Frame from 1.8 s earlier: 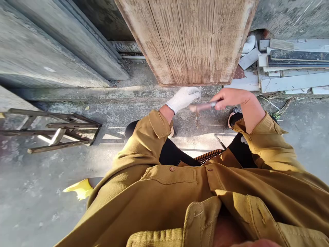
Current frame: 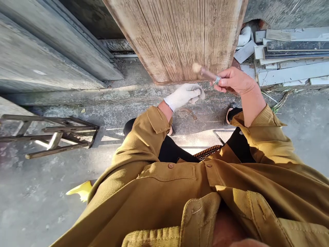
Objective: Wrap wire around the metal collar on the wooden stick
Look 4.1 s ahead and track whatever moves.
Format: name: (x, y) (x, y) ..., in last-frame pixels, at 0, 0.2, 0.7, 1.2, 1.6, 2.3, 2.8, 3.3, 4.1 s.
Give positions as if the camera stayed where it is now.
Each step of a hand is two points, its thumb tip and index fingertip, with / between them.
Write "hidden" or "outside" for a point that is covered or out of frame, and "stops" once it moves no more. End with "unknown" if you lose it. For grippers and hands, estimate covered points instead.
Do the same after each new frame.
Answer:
wooden stick with metal collar: (216, 80) (218, 70) (213, 69) (208, 74) (207, 74) (209, 99) (212, 72) (207, 83) (211, 72)
thin metal wire: (205, 88) (207, 84) (206, 87) (205, 82) (206, 85) (205, 88) (205, 90) (202, 88) (199, 77)
curved rusty brown piece: (190, 113) (191, 112) (192, 112) (192, 112) (195, 113) (189, 110) (196, 114) (196, 112) (194, 121)
left hand: (206, 93)/(203, 98) (207, 90)/(204, 97) (206, 97)/(207, 102) (209, 87)/(208, 93) (204, 92)/(207, 97) (200, 97)/(200, 101) (203, 97)/(205, 102) (204, 88)/(201, 90) (201, 85)/(198, 91)
right hand: (210, 84)/(217, 87) (208, 68)/(218, 78) (204, 66)/(214, 77) (198, 77)/(210, 79) (199, 74)/(208, 80) (210, 104)/(215, 105) (209, 76)/(215, 83) (204, 89)/(212, 92) (208, 78)/(213, 85)

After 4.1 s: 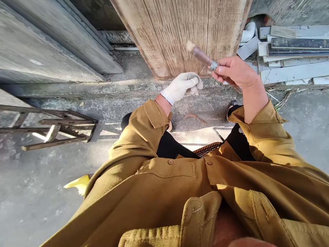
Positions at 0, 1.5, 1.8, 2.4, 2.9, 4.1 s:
wooden stick with metal collar: (213, 66) (209, 75) (212, 61) (211, 101) (216, 61) (209, 78)
thin metal wire: (202, 71) (201, 82) (205, 86) (200, 89) (207, 89) (205, 85)
curved rusty brown piece: (195, 117) (190, 114) (194, 116) (199, 117) (198, 111) (190, 100)
left hand: (203, 79)/(200, 86) (197, 86)/(197, 89) (204, 96)/(204, 101) (198, 89)/(198, 92) (207, 101)/(205, 105) (203, 86)/(203, 90)
right hand: (211, 72)/(216, 79) (204, 85)/(213, 87) (201, 61)/(209, 73) (211, 107)/(219, 106) (211, 61)/(217, 72) (206, 87)/(213, 91)

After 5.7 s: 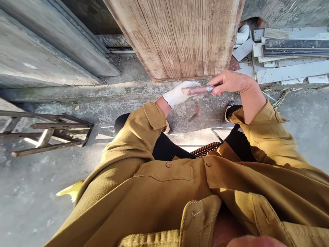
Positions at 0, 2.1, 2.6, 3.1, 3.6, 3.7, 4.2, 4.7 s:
wooden stick with metal collar: (209, 89) (249, 48) (207, 63) (194, 78) (217, 44) (216, 46) (209, 102) (210, 64)
thin metal wire: hidden (212, 97) (200, 102) (187, 95) (194, 72) (199, 78) (196, 94) (202, 87)
curved rusty brown piece: (196, 112) (199, 120) (203, 124) (199, 116) (177, 121) (179, 122) (194, 118) (196, 117)
left hand: (202, 94)/(200, 96) (182, 119)/(191, 113) (191, 127)/(197, 125) (194, 90)/(197, 95) (183, 78)/(189, 86) (194, 94)/(194, 98) (191, 93)/(193, 95) (197, 98)/(199, 100)
right hand: (209, 97)/(210, 97) (245, 53)/(241, 51) (211, 67)/(202, 70) (194, 85)/(194, 89) (217, 46)/(213, 49) (212, 47)/(210, 53) (213, 105)/(217, 106) (211, 71)/(214, 78)

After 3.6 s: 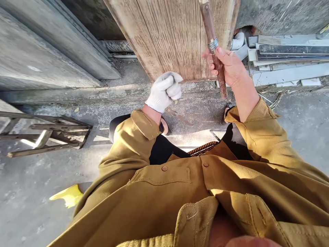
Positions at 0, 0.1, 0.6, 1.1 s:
wooden stick with metal collar: (213, 46) (213, 48) (208, 102) (208, 66)
thin metal wire: (193, 73) (198, 78) (194, 94) (200, 87)
curved rusty brown piece: (176, 120) (177, 121) (193, 117) (195, 116)
left hand: (182, 79)/(188, 86) (193, 94)/(193, 97) (190, 92)/(192, 95) (196, 97)/(198, 100)
right hand: (213, 47)/(210, 51) (209, 49)/(207, 55) (211, 105)/(215, 106) (209, 73)/(211, 79)

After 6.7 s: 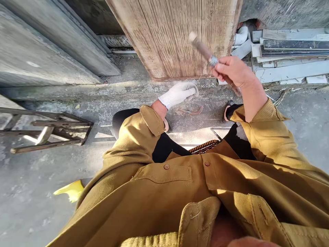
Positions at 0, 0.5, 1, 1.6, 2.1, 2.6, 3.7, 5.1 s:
wooden stick with metal collar: (213, 61) (210, 87) (207, 67) (218, 51) (218, 51) (211, 76) (203, 71) (203, 88)
curved rusty brown piece: (194, 113) (201, 113) (197, 112) (200, 110) (198, 111) (195, 111) (188, 114) (189, 111)
left hand: (196, 93)/(197, 97) (200, 101)/(199, 104) (198, 96)/(196, 100) (201, 87)/(199, 93) (198, 88)/(198, 93) (194, 92)/(191, 98) (191, 76)/(190, 75) (192, 95)/(198, 84)
right hand: (209, 68)/(214, 73) (212, 92)/(215, 90) (204, 72)/(212, 79) (213, 56)/(219, 64) (217, 59)/(218, 63) (213, 82)/(215, 84) (197, 76)/(208, 81) (207, 93)/(208, 94)

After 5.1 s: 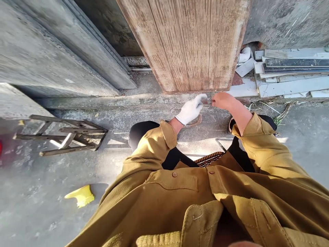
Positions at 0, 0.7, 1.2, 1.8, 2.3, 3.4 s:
wooden stick with metal collar: (210, 102) (212, 88) (211, 109) (214, 99) (214, 82) (213, 92)
thin metal wire: hidden hidden (203, 104) (205, 98) (207, 93) (205, 99)
curved rusty brown piece: (196, 122) (203, 116) (203, 129) (198, 128) (198, 123) (197, 127)
left hand: (200, 108)/(206, 98) (209, 111)/(208, 115) (203, 105)/(203, 108) (203, 110)/(204, 114) (204, 107)/(204, 111) (204, 107)/(202, 111)
right hand: (213, 106)/(214, 107) (214, 93)/(216, 95) (215, 115)/(215, 116) (217, 104)/(219, 106) (211, 89)/(215, 94) (216, 97)/(219, 99)

